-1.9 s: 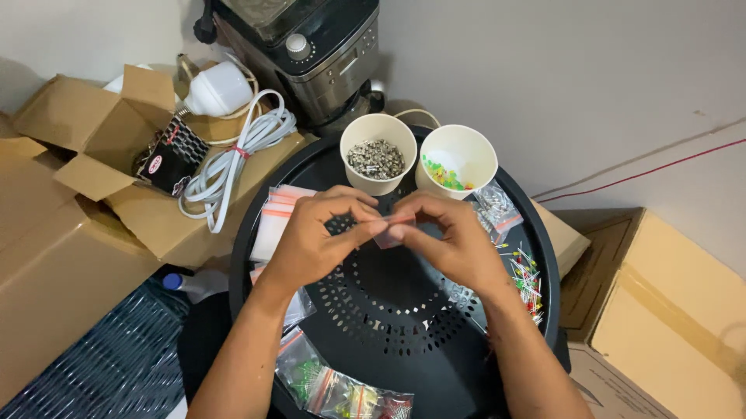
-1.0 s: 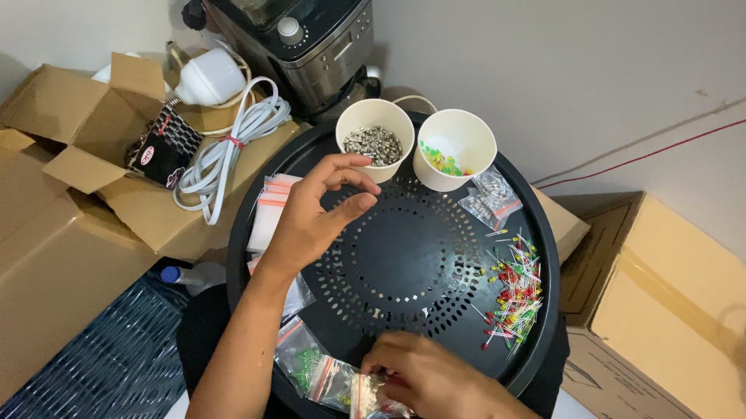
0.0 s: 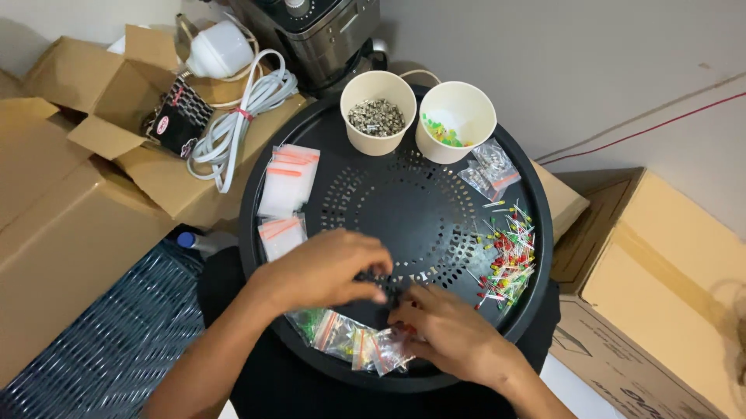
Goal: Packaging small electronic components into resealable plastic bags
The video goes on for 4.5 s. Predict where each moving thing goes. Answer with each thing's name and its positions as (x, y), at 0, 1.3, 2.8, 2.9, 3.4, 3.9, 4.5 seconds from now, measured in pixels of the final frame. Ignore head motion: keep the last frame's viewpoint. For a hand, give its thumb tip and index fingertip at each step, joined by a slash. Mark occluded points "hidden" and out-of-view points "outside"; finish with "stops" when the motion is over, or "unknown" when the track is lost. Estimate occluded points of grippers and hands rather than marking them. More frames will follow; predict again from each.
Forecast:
small zip bag of red LEDs: (394, 348) (388, 350) (379, 351) (378, 350) (374, 349) stops
small zip bag of yellow LEDs: (343, 336) (360, 356) hidden hidden hidden hidden (341, 345)
left hand: (385, 302)/(384, 279) (366, 339)/(377, 325) (365, 356)/(356, 355) (365, 359)/(358, 354) (367, 368)/(369, 347) (365, 357)/(372, 346) (330, 360)/(361, 328)
right hand: (398, 347)/(393, 326) (394, 347)/(393, 331) (380, 363)/(393, 359) (380, 361)/(391, 358) (383, 358)/(388, 354) (377, 360)/(382, 351) (377, 358)/(382, 350)

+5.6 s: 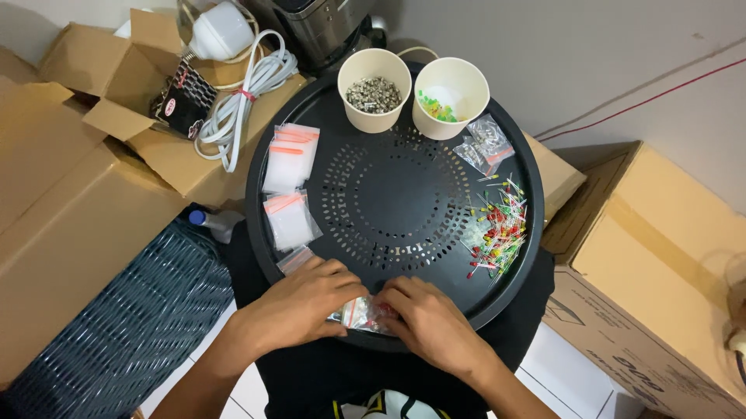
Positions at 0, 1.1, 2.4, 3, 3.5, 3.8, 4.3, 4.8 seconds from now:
small zip bag of red LEDs: (371, 314) (371, 317) (370, 319) (371, 310) (371, 311) (371, 311) (363, 327) (385, 313)
left hand: (342, 334)/(366, 295) (351, 339)/(369, 301) (369, 328)/(353, 323) (361, 316)/(367, 300) (360, 326)/(366, 298) (362, 316)/(368, 302) (374, 318)/(377, 323) (377, 302)/(376, 305)
right hand: (380, 317)/(379, 307) (380, 322)/(375, 310) (373, 322)/(373, 321) (386, 303)/(385, 290) (411, 309)/(399, 289) (416, 311)/(404, 293) (407, 296)/(403, 286) (398, 297)/(388, 297)

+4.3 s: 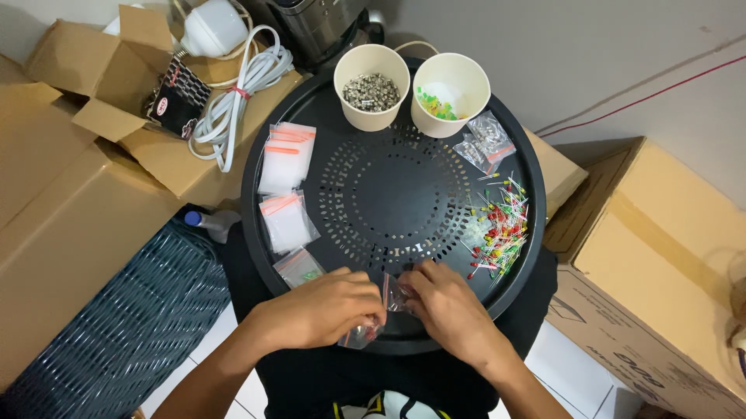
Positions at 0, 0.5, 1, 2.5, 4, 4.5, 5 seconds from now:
small zip bag of red LEDs: (362, 332) (385, 317) stops
yellow LED: hidden hidden hidden (488, 175) (489, 178) (438, 180) (378, 157)
left hand: (374, 322)/(377, 326) (377, 305)/(376, 308) (371, 315)/(381, 301) (375, 240)/(383, 225) (387, 228)/(392, 194) (367, 202)/(373, 170) (359, 195)/(362, 165)
right hand: (407, 298)/(403, 287) (398, 300)/(388, 300) (393, 315)/(388, 298) (411, 257)/(409, 246) (483, 212)/(491, 213) (448, 187)/(450, 183) (387, 155)/(387, 157)

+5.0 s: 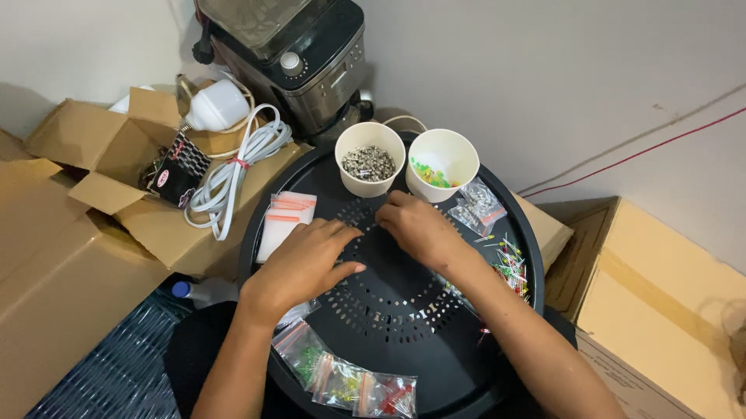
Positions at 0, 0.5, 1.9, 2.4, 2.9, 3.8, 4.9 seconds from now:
yellow LED: hidden hidden hidden (425, 264) (388, 232) (396, 232) hidden
left hand: (358, 265)/(360, 233) (362, 267)/(363, 234) (360, 268)/(361, 235) (368, 265)/(371, 236) (385, 237)/(384, 229) (389, 232)/(390, 230) (371, 218)/(374, 214)
right hand: (383, 222)/(383, 224) (377, 222)/(376, 230) (449, 288)/(447, 288) (439, 275)/(434, 267) (396, 233)/(394, 233) (406, 237)/(406, 230) (480, 237)/(482, 229)

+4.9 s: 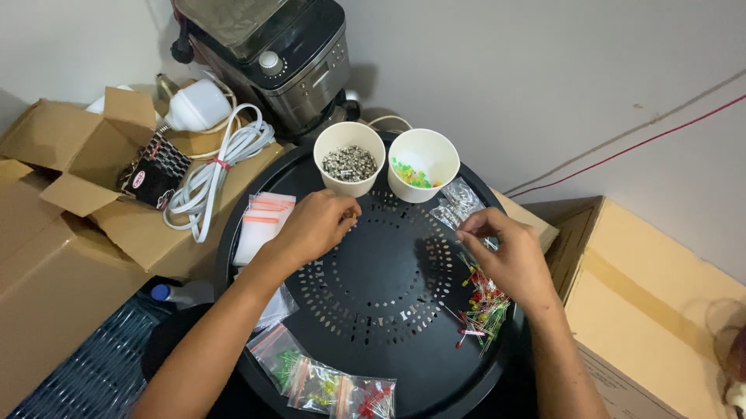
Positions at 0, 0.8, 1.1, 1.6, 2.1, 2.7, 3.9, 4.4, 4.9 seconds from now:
yellow LED: hidden (469, 238) (467, 237) (421, 244) (406, 240) (375, 213) hidden hidden hidden
yellow LED: hidden hidden hidden hidden hidden hidden (479, 246) (472, 243) (429, 235)
left hand: (353, 219)/(356, 215) (357, 222)/(357, 224) (357, 223)/(357, 225) (413, 242)/(415, 234) (401, 241)/(412, 235) (372, 218)/(378, 210) (361, 223)/(363, 217) (360, 224)/(364, 219) (414, 238)/(421, 222)
right hand: (460, 238)/(463, 230) (475, 237)/(474, 237) (470, 240)/(475, 236) (429, 254)/(435, 249) (425, 250)/(421, 248) (465, 250)/(464, 244) (486, 240)/(484, 236) (479, 247)/(482, 242) (439, 243)/(440, 242)

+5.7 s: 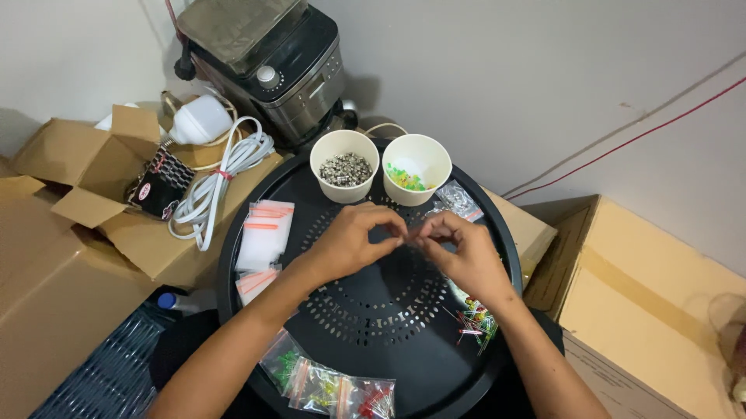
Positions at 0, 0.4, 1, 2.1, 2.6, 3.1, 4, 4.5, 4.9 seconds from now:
yellow LED: hidden hidden hidden (453, 275) (450, 261) (425, 246) (384, 230) (366, 222) hidden
left hand: (402, 238)/(405, 234) (368, 220)/(370, 215) (363, 221)/(366, 221) (365, 218)/(369, 215) (381, 228)/(384, 228) (416, 247)/(419, 241) (363, 213)/(369, 214) stops
right hand: (415, 246)/(417, 236) (435, 248)/(436, 240) (456, 238)/(453, 229) (460, 283)/(464, 278) (459, 265)/(456, 259) (433, 256)/(439, 238) (467, 267)/(476, 269) (463, 264)/(472, 263) (470, 268)/(476, 264)

